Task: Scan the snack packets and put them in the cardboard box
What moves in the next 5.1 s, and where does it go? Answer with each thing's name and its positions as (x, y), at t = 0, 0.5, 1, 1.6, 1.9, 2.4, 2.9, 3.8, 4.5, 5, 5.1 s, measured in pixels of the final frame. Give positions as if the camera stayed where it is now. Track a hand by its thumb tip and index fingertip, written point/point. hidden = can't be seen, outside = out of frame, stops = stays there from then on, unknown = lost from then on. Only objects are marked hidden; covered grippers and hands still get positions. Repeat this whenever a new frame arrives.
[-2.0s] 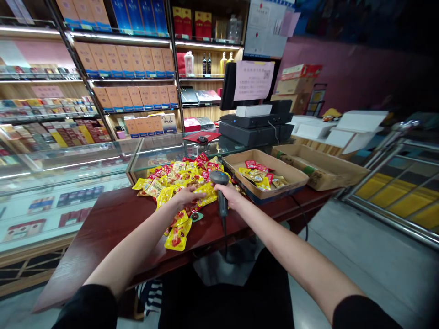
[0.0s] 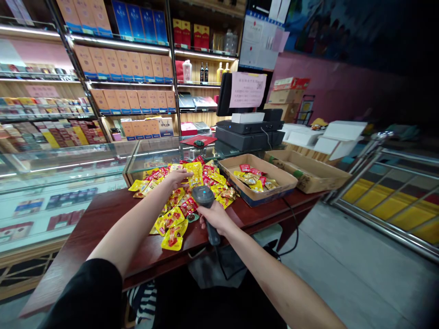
gray handheld barcode scanner: (206, 205) (211, 197) (243, 177) (248, 187) (237, 200) (233, 196) (229, 186) (205, 186) (204, 187) (204, 192) (203, 192)
yellow snack packet: (195, 172) (210, 173) (226, 173) hidden hidden hidden hidden hidden hidden hidden hidden
yellow snack packet: hidden hidden hidden hidden (222, 198) (217, 193) (213, 192) (197, 160) (196, 163) (196, 167) (196, 167)
right hand: (194, 209)/(198, 209) (202, 199)/(202, 196) (236, 176)/(235, 173) (240, 189)/(239, 184) (230, 200)/(229, 197) (227, 196)/(227, 192) (222, 188)/(220, 184) (196, 189)/(198, 190) (195, 191)/(197, 192) (196, 196)/(198, 196) (195, 196)/(198, 196)

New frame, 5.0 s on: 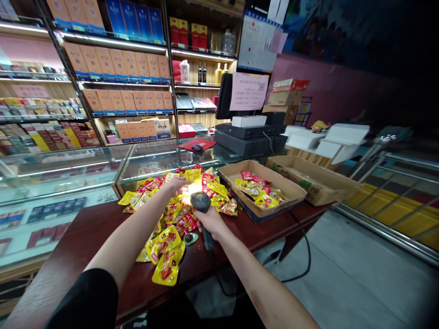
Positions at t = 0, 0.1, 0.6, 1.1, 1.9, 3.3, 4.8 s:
gray handheld barcode scanner: (202, 210) (202, 210) (220, 190) (272, 174) (216, 208) (214, 203) (203, 210)
yellow snack packet: (193, 178) (193, 178) (204, 185) (254, 176) hidden hidden hidden
small gold snack packet: hidden hidden hidden hidden (193, 200) (192, 177) (188, 180)
left hand: (196, 181)/(190, 180) (196, 180)/(190, 180) (207, 186)/(203, 186) (250, 176)/(248, 174) (194, 204)/(195, 198) (192, 179)/(186, 176) (190, 180)/(186, 180)
right hand: (193, 214)/(196, 215) (193, 215)/(196, 216) (214, 193)/(213, 189) (263, 174)/(263, 171) (209, 207)/(209, 204) (201, 203)/(203, 208) (191, 213)/(197, 218)

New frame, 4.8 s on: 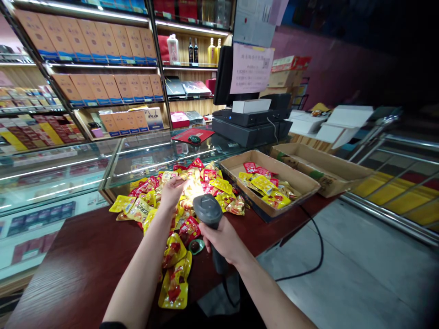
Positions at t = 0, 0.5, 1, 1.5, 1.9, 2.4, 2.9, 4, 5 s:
gray handheld barcode scanner: (211, 220) (213, 194) (249, 166) (272, 171) (221, 194) (213, 203) (212, 196) (209, 221) (209, 223)
small gold snack packet: (188, 181) (197, 189) (230, 170) hidden hidden hidden hidden hidden hidden
small gold snack packet: hidden hidden hidden hidden hidden (192, 195) (194, 189) (188, 182) (191, 183)
left hand: (191, 181)/(185, 180) (198, 187)/(194, 188) (231, 160)/(231, 163) (238, 164)/(236, 167) (186, 188)/(187, 185) (190, 203)/(192, 193) (196, 196)/(196, 182) (189, 185)/(188, 185) (191, 187)/(184, 182)
right hand: (196, 225)/(204, 231) (205, 198)/(203, 193) (242, 167)/(241, 166) (263, 171)/(262, 168) (214, 196)/(212, 192) (204, 203)/(204, 198) (206, 196)/(203, 190) (196, 225)/(198, 226) (196, 228)/(202, 232)

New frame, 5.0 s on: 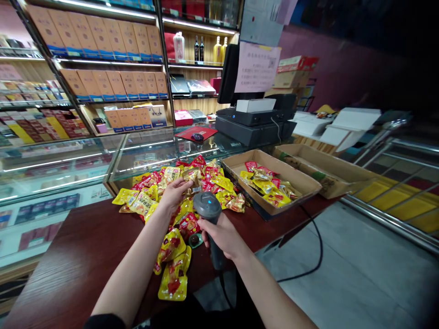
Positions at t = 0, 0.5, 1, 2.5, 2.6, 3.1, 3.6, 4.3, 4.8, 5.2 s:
gray handheld barcode scanner: (210, 217) (217, 200) (237, 175) (225, 209) (224, 209) (222, 201) (220, 206) (216, 214) (209, 234) (210, 233)
yellow snack packet: hidden hidden hidden (205, 211) (205, 211) (199, 194) (195, 191) (192, 184) stops
left hand: (193, 182)/(186, 178) (197, 185)/(193, 185) unknown
right hand: (197, 221)/(203, 225) (207, 206)/(206, 202) (229, 176)/(226, 172) (216, 211)/(215, 207) (216, 211)/(215, 206) (216, 203)/(214, 194) unknown

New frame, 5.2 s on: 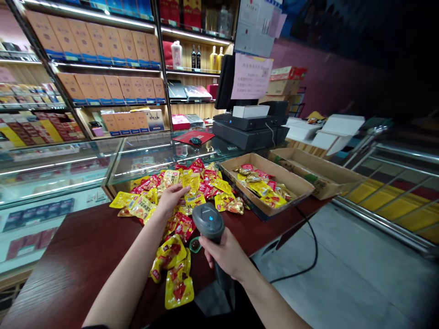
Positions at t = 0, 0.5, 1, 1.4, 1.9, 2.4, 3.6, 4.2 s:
gray handheld barcode scanner: (211, 233) (211, 233) (231, 191) (278, 151) (223, 197) (215, 199) (196, 197) (196, 197)
yellow snack packet: (191, 183) (191, 183) (210, 188) (259, 162) hidden hidden hidden hidden
yellow snack packet: (201, 214) (201, 214) (201, 214) (201, 214) (201, 214) (202, 208) (183, 169) (184, 170)
left hand: (192, 189)/(187, 190) (191, 189)/(187, 190) (212, 186)/(207, 187) (252, 149)/(246, 150) (202, 197)/(202, 195) (201, 201)/(200, 200) (187, 171)/(183, 172) (187, 170)/(183, 171)
right hand: (198, 238)/(205, 245) (198, 237)/(203, 245) (224, 194)/(220, 188) (268, 153)/(266, 150) (217, 200)/(218, 198) (209, 202)/(206, 198) (189, 203)/(190, 204) (188, 201)/(188, 199)

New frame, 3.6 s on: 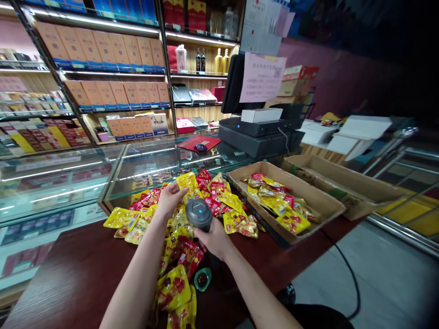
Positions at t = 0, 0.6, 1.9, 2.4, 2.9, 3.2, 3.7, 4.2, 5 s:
gray handheld barcode scanner: (202, 222) (202, 221) (241, 181) (327, 178) (228, 196) (212, 205) (213, 198) (214, 196) (202, 227)
yellow snack packet: (187, 184) (188, 184) (215, 182) hidden hidden hidden hidden hidden hidden
left hand: (191, 189)/(186, 188) (191, 188)/(186, 187) (221, 180)/(218, 177) (281, 171)/(270, 166) (193, 191)/(189, 187) (178, 204)/(177, 200) (179, 198)/(176, 195) (182, 190)/(192, 199) (184, 193)/(183, 197)
right hand: (194, 230)/(195, 230) (192, 228)/(192, 223) (233, 181)/(230, 180) (317, 174)/(312, 172) (221, 198)/(218, 194) (204, 206)/(205, 205) (206, 199)/(205, 195) (210, 195)/(209, 193) (191, 236)/(194, 241)

